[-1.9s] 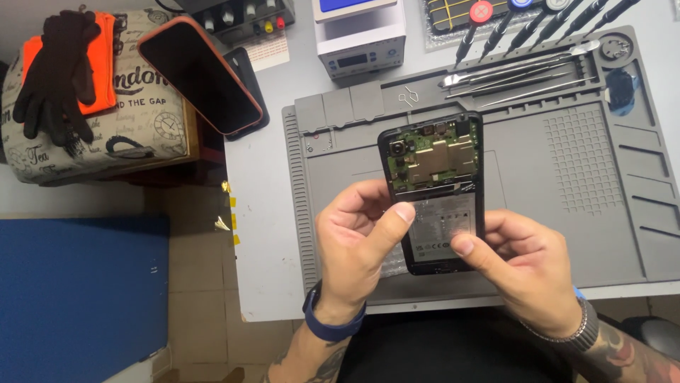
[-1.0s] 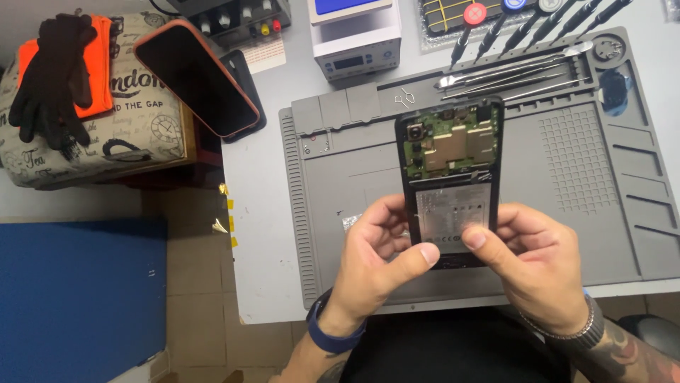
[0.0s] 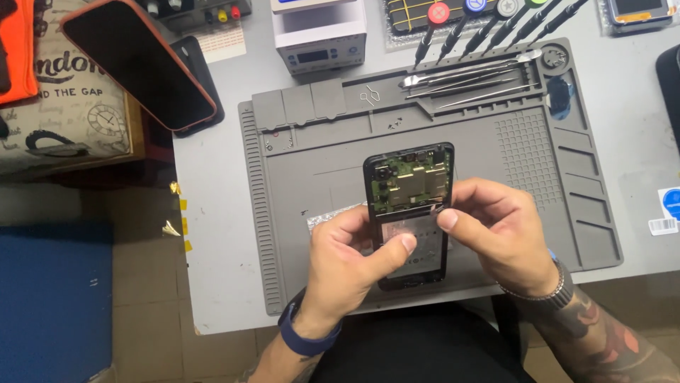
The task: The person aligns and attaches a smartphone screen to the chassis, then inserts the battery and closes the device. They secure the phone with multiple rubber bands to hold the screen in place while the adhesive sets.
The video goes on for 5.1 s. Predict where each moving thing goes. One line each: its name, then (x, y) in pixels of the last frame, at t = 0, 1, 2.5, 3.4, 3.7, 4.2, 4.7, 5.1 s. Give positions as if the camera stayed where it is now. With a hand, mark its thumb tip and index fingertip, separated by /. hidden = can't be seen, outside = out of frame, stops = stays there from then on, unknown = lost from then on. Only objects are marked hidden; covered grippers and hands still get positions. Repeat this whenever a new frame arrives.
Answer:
black smartphone: (410, 216) (429, 221) (455, 290) (414, 234) (414, 252) (412, 259) (402, 267) (386, 275)
left hand: (411, 238)/(407, 217) (421, 248)/(412, 252) (454, 354)/(472, 320) (401, 267)/(381, 188) (402, 281)/(390, 232) (390, 278)/(388, 244) (388, 271)/(388, 250) (410, 279)/(401, 255)
right hand: (441, 217)/(437, 205) (440, 221)/(443, 211) (441, 267)/(425, 271) (429, 260)/(433, 242) (423, 276)/(432, 272) (417, 285)/(424, 278) (413, 287)/(427, 285) (412, 291)/(421, 290)

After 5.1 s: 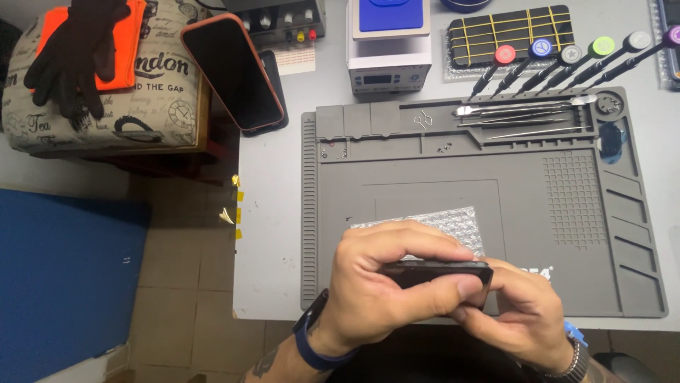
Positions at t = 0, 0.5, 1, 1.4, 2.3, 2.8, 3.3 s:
black smartphone: (438, 281) (447, 276) (482, 193) (480, 191) (433, 220) (364, 202) (374, 208)
left hand: (473, 281)/(467, 258) (474, 272)/(458, 218) (455, 252)/(449, 270) (461, 251)/(456, 264) (434, 226)/(432, 208) (363, 207)/(360, 188) (374, 211)/(377, 197)
right hand: (455, 303)/(463, 304) (459, 301)/(462, 282) (490, 210)/(478, 198) (479, 204)/(474, 202) (458, 247)/(454, 230) unknown

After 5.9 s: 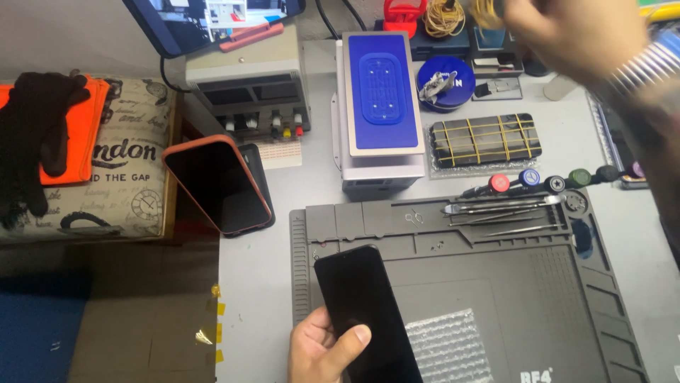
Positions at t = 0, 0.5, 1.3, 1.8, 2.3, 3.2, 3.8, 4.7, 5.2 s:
black smartphone: (367, 322) (372, 319) (417, 346) (430, 348) (433, 346) (434, 342) (437, 339) (443, 319) (476, 362)
bunch of yellow rubber bands: hidden (514, 318) (548, 343) (537, 335) stops
yellow rubber band: hidden hidden hidden hidden hidden (539, 312) (567, 319) (484, 349) (509, 360)
left hand: (366, 330)/(365, 303) (373, 327)/(367, 302) (421, 358)/(413, 327) (433, 357)/(425, 324) (435, 354)/(428, 317) (435, 350)/(434, 323) (440, 351)/(435, 318) (462, 333)/(445, 313) (487, 382)/(471, 346)

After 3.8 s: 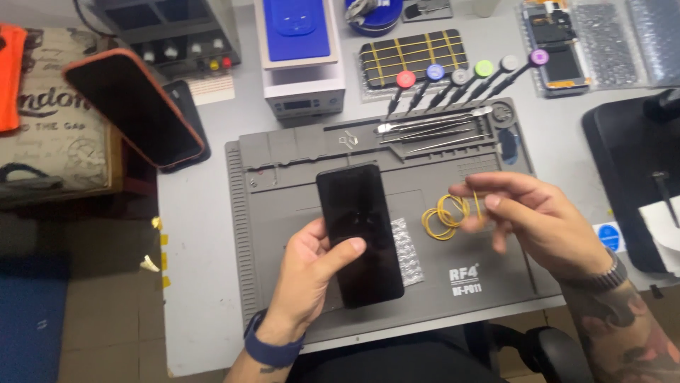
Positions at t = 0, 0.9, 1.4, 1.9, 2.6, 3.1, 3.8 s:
black smartphone: (360, 235) (365, 217) (392, 248) (396, 252) (340, 230) (340, 230) (340, 220)
yellow rubber band: (477, 205) (406, 242) (421, 243) (419, 249) (365, 223) (364, 223) (361, 212)
left hand: (360, 242)/(360, 220) (376, 221)/(365, 210) (398, 260)/(390, 237) (398, 267)/(397, 235) (348, 246)/(341, 217) (347, 243)/(340, 215) (345, 232)/(337, 205)
right hand: (484, 205)/(466, 188) (397, 264)/(393, 210) (415, 242)/(413, 175) (414, 243)/(407, 185) (477, 227)/(474, 218) (449, 223)/(452, 215) (453, 227)/(454, 205)

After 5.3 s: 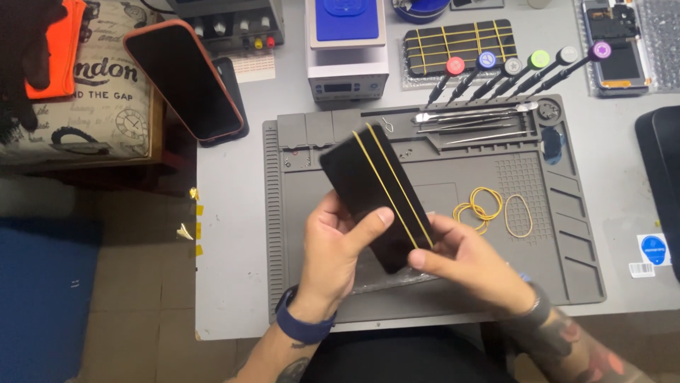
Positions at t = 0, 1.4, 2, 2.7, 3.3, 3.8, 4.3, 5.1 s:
black smartphone: (377, 197) (389, 227) (383, 215) (387, 212) (407, 238) (403, 231) (359, 200) (370, 197)
yellow rubber band: (401, 183) (369, 231) (363, 220) (368, 217) (384, 237) (380, 232) (339, 208) (350, 206)
yellow rubber band: (385, 190) (384, 229) (377, 216) (382, 214) (399, 238) (395, 231) (352, 203) (363, 200)
yellow rubber band: hidden hidden (496, 216) (426, 241) (428, 231) (426, 228) (379, 192) (389, 187)
left hand: (387, 215)/(374, 185) (400, 225)/(393, 220) (392, 208)/(388, 198) (403, 198)/(393, 197) (428, 230)/(414, 226) (424, 222)/(411, 217) (367, 195)/(362, 181) (375, 192)/(371, 181)
right hand: (414, 255)/(407, 232) (488, 211)/(494, 209) (502, 208)/(486, 186) (415, 257)/(406, 211) (414, 227)/(413, 159) (427, 222)/(424, 180) (480, 222)/(485, 218) (431, 241)/(427, 205)

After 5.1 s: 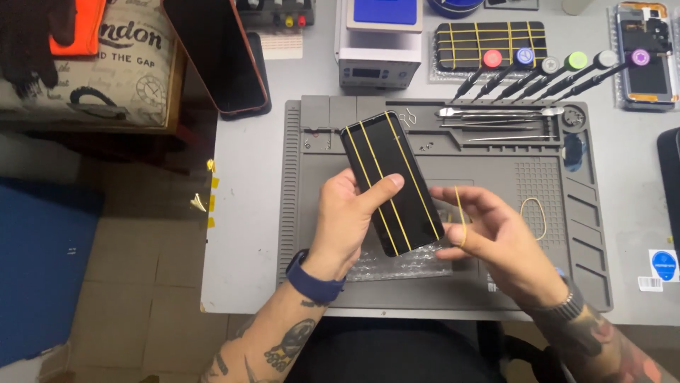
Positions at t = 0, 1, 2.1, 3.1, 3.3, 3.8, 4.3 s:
black smartphone: (392, 184) (425, 233) (399, 195) (399, 211) (413, 229) (446, 267) (477, 292)
yellow rubber band: (371, 191) (404, 232) (377, 201) (377, 212) (390, 227) (435, 251) hidden
yellow rubber band: (385, 186) (419, 233) (392, 198) (393, 212) (407, 229) (452, 257) hidden
yellow rubber band: (413, 176) (450, 234) (423, 192) (425, 210) (437, 230) (469, 280) hidden
yellow rubber band: (461, 216) (437, 228) (409, 195) (410, 210) (425, 228) (459, 272) hidden
yellow rubber band: hidden hidden hidden (518, 203) (550, 188) (487, 229) (477, 290)
left hand: (399, 179)/(395, 169) (436, 235)/(431, 230) (410, 197)/(406, 184) (413, 217)/(410, 200) (426, 236)/(423, 220) (453, 282)/(433, 278) (508, 381)/(474, 256)
right hand: (449, 234)/(447, 198) (429, 225)/(430, 162) (423, 263)/(456, 225) (534, 209)/(535, 209) (554, 200)/(552, 189) (474, 252)/(465, 207) (469, 286)/(455, 245)

